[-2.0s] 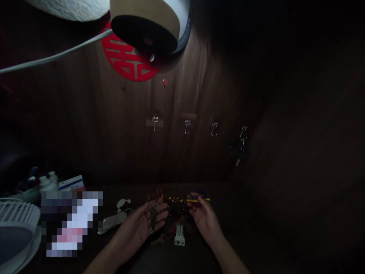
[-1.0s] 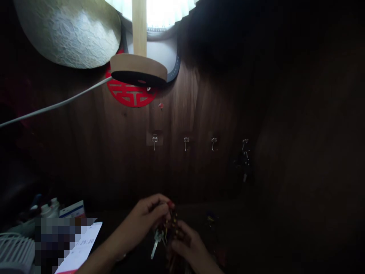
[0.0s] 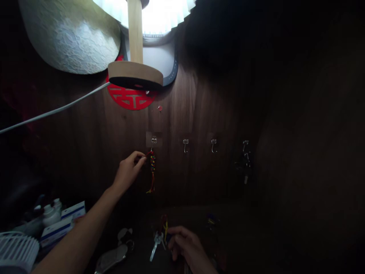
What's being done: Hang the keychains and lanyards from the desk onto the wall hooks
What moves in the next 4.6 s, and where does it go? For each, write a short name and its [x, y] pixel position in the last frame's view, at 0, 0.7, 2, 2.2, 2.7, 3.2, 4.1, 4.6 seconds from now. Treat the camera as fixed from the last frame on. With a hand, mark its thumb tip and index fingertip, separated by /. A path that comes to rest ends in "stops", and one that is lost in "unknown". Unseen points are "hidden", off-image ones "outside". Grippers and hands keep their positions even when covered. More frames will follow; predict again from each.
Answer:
left hand: [146, 158]/[146, 158] [153, 183]/[154, 183] [140, 235]/[146, 220] [141, 236]/[146, 219] [140, 240]/[149, 231] [144, 236]/[147, 230] [148, 243]/[148, 238] [145, 259]/[147, 262]
right hand: [175, 234]/[167, 234] [173, 239]/[168, 241] [186, 222]/[184, 221] [185, 223]/[183, 221] [182, 225]/[180, 227] [179, 228]/[177, 229] [176, 235]/[171, 237] [175, 239]/[168, 242]

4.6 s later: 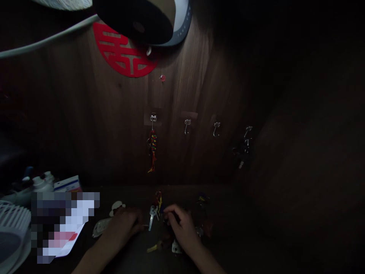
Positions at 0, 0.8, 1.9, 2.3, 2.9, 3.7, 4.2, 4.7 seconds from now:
key on thin red cord: [157, 197] [159, 209] [161, 216] [161, 208] [147, 196] [152, 133] [151, 135] [150, 142]
left hand: [141, 227]/[142, 230] [155, 211]/[158, 205] [154, 216]/[157, 219] [150, 206]/[151, 214] [146, 196]/[148, 194] [155, 132]/[154, 127] [157, 135]/[155, 131] [152, 149]/[149, 146]
right hand: [169, 213]/[163, 215] [167, 210]/[165, 211] [170, 207]/[170, 211] [173, 204]/[173, 208] [170, 208]/[169, 212] [171, 208]/[170, 213] [167, 213]/[167, 218] [164, 215]/[165, 221]

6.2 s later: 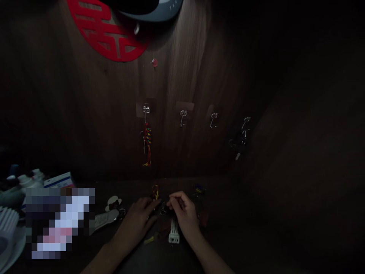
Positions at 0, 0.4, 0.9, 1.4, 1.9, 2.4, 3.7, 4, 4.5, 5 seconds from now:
yellow loop keychain with blue key: [156, 193] [154, 197] [150, 197] [152, 196] [152, 194] [152, 196] [163, 201] [159, 207] [145, 191] [144, 138]
left hand: [153, 216]/[161, 201] [151, 207]/[151, 205] [149, 202]/[147, 203] [152, 198]/[154, 198] [149, 195]/[152, 192] [151, 198]/[155, 195] [159, 207]/[165, 202] [159, 203]/[162, 211] [148, 186]/[151, 192] [148, 136]/[148, 144]
right hand: [171, 197]/[169, 199] [170, 198]/[168, 198] [168, 200]/[166, 201] [167, 201]/[164, 203] [167, 203]/[163, 200] [163, 210]/[156, 207] [175, 202]/[166, 193] [174, 204]/[164, 194] [171, 197]/[166, 192] [167, 201]/[163, 200]

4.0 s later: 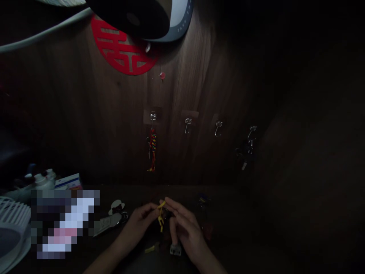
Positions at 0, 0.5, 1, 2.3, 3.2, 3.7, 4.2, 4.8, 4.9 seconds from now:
yellow loop keychain with blue key: [161, 214] [148, 197] [149, 144] stops
silver keys on red strap: hidden [149, 217] [149, 217] [149, 217] [149, 217] [143, 230] [156, 215] [165, 216] [168, 219]
left hand: [162, 210]/[164, 218] [152, 191]/[153, 198] [154, 143]/[153, 150] [147, 168]/[146, 169] [151, 214]/[154, 203] [150, 213]/[156, 210] [160, 209]/[163, 213] [163, 214]/[167, 221] [167, 218]/[170, 230]
right hand: [177, 212]/[167, 201] [174, 205]/[169, 199] [170, 208]/[165, 207] [166, 212]/[161, 215] [184, 200]/[181, 199] [178, 203]/[175, 203] [166, 215]/[162, 207] [168, 214]/[166, 219] [171, 210]/[168, 214]

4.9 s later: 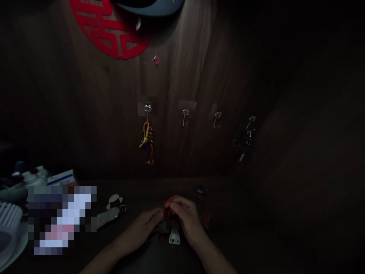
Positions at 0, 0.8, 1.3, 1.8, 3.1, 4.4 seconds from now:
silver keys on red strap: [166, 213] [167, 200] [165, 201] [165, 198] [146, 179] [145, 142]
left hand: [165, 211]/[169, 222] [167, 219]/[170, 199] [162, 213]/[166, 201] [161, 203]/[163, 214] [149, 184]/[151, 185] [149, 148]/[151, 154]
right hand: [169, 203]/[167, 207] [182, 194]/[178, 180] [182, 194]/[177, 181] [185, 193]/[179, 180] [175, 203]/[171, 186] [172, 208]/[165, 192]

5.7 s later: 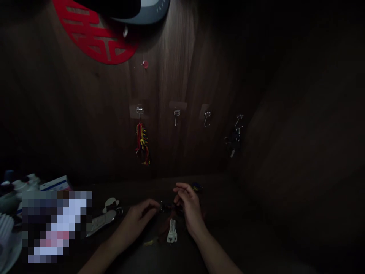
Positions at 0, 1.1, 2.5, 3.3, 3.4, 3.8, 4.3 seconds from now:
brass key on brown strap: [156, 239] [162, 205] [158, 202] [160, 203] [160, 203] [139, 185] [144, 146]
dark keychain with metal ring: [163, 207] [150, 193] stops
left hand: [157, 209]/[162, 211] [158, 213]/[157, 219] [153, 200]/[158, 203] [158, 206]/[160, 213] [158, 205]/[157, 214] [140, 186]/[138, 196] [142, 149]/[146, 153]
right hand: [178, 189]/[177, 186] [174, 193]/[171, 189] [171, 193]/[172, 198] [171, 195]/[165, 198] [170, 196]/[164, 198] [205, 183]/[203, 183] [196, 185]/[194, 186]

